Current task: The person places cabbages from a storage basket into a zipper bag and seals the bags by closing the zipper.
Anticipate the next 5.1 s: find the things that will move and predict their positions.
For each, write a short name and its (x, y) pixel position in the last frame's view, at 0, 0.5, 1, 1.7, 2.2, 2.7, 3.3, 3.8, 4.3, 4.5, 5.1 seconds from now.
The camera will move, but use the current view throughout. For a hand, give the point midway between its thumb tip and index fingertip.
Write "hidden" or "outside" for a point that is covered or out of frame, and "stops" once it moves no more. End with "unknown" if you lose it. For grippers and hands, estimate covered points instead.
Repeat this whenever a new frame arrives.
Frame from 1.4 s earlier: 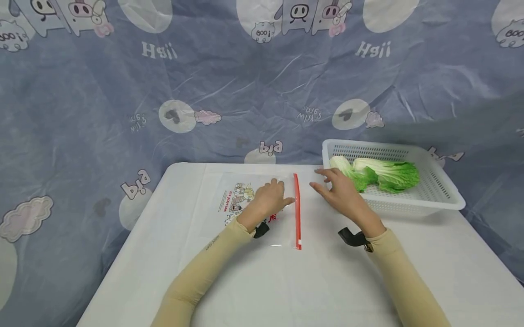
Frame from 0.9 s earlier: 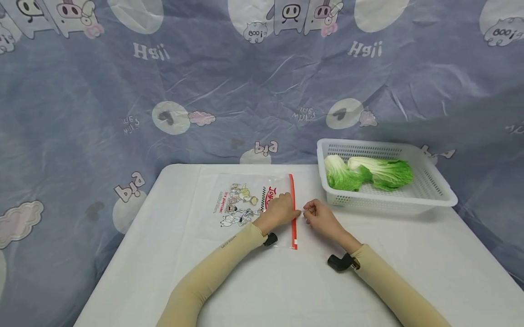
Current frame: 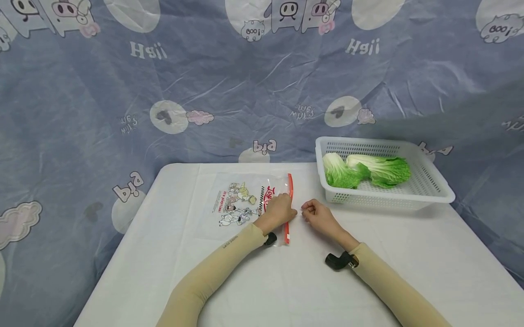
clear zipper bag with red seal: (247, 208) (244, 208) (240, 206) (239, 205) (239, 203) (245, 201) (260, 183) (258, 183) stops
left hand: (297, 210) (295, 218) (291, 209) (285, 212) (280, 203) (285, 198) (256, 169) (255, 165) (262, 172) stops
right hand: (310, 211) (310, 210) (310, 210) (310, 210) (308, 209) (293, 203) (282, 198) (281, 200) (279, 198) (282, 192) (330, 168)

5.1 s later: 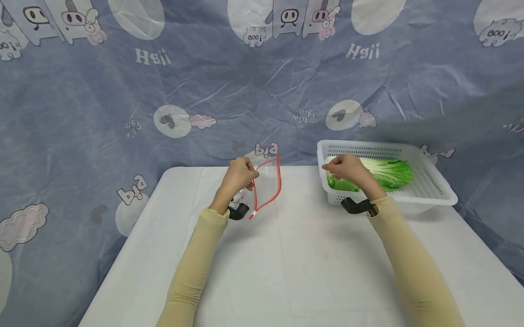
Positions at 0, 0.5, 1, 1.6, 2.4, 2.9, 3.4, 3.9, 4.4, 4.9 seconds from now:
napa cabbage: (342, 179) (342, 179) (341, 175) (349, 173) (355, 178) (358, 181) (357, 179) (356, 174) (362, 168) (341, 145)
left hand: (261, 174) (260, 174) (260, 174) (259, 174) (259, 174) (259, 174) (259, 175) (259, 175) (265, 176) (278, 185)
right hand: (331, 170) (344, 167) (346, 173) (355, 169) unknown

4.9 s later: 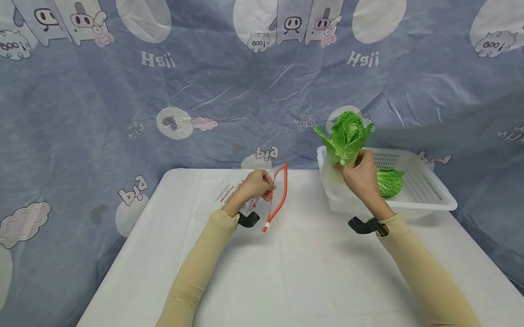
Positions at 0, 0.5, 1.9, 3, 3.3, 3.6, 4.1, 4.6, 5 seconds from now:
clear zipper bag with red seal: (255, 198) (261, 198) (268, 210) (275, 208) (273, 208) (271, 205) (281, 205) (286, 203) (291, 203)
napa cabbage: (341, 149) (300, 170) hidden (275, 206) (273, 206) (272, 203) (287, 206) (294, 201) (298, 201)
left hand: (280, 187) (278, 179) (290, 186) (283, 185) (280, 183) (276, 178) (270, 193) (263, 211) (269, 210)
right hand: (351, 159) (307, 176) unknown

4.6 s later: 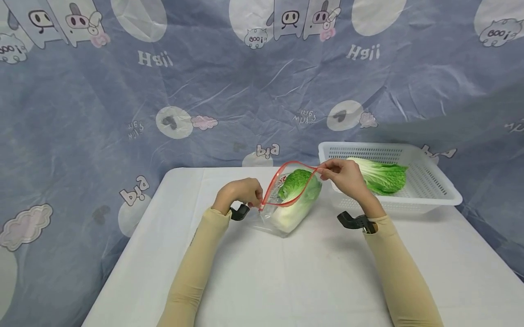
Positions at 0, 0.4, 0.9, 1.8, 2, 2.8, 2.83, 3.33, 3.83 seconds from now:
clear zipper bag with red seal: (287, 201) (291, 201) (288, 180) (291, 176) (295, 181) (286, 194) (286, 194) (281, 198) (258, 182)
napa cabbage: (295, 199) (298, 199) (293, 184) (295, 182) (300, 192) (282, 203) (282, 203) (281, 208) (260, 194)
left hand: (264, 209) (270, 208) (270, 167) (268, 151) (277, 156) (274, 190) (275, 187) (277, 163) (249, 145)
right hand: (324, 171) (328, 169) (339, 161) (350, 147) (345, 148) (323, 163) (323, 164) (318, 168) (338, 152)

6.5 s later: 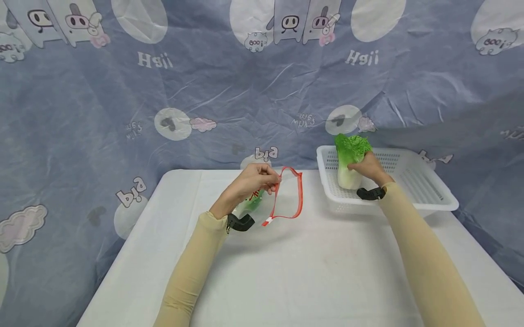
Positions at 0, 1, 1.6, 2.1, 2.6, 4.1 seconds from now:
clear zipper bag with red seal: (267, 198) (265, 198) (265, 199) (262, 201) (264, 206) (270, 210)
napa cabbage: (351, 161) (357, 146) (326, 153) (295, 183) (287, 197) (278, 204)
right hand: (360, 159) (367, 146) (334, 161) (301, 187) (289, 203) (302, 209)

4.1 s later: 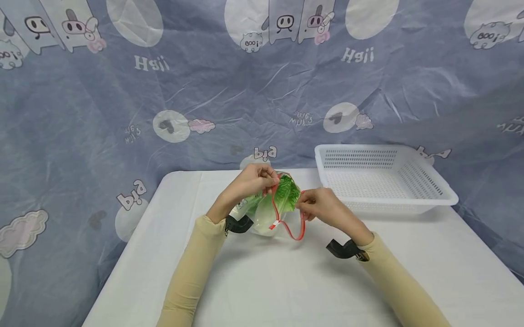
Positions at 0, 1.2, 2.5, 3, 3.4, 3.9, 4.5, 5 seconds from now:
clear zipper bag with red seal: (269, 209) (289, 201) (286, 191) (260, 190) (265, 202) (266, 208) (259, 194) (250, 188)
napa cabbage: (248, 208) (275, 222) (289, 217) (259, 215) (261, 227) (258, 235) (257, 218) (248, 207)
napa cabbage: (277, 203) (296, 193) (289, 190) (263, 189) (272, 200) (274, 205) (265, 195) (254, 188)
left hand: (284, 183) (275, 192) (250, 160) (253, 153) (281, 166) (278, 165) (240, 148) (224, 142)
right hand: (301, 207) (328, 172) (343, 166) (325, 168) (293, 167) (283, 170) (299, 174) (310, 175)

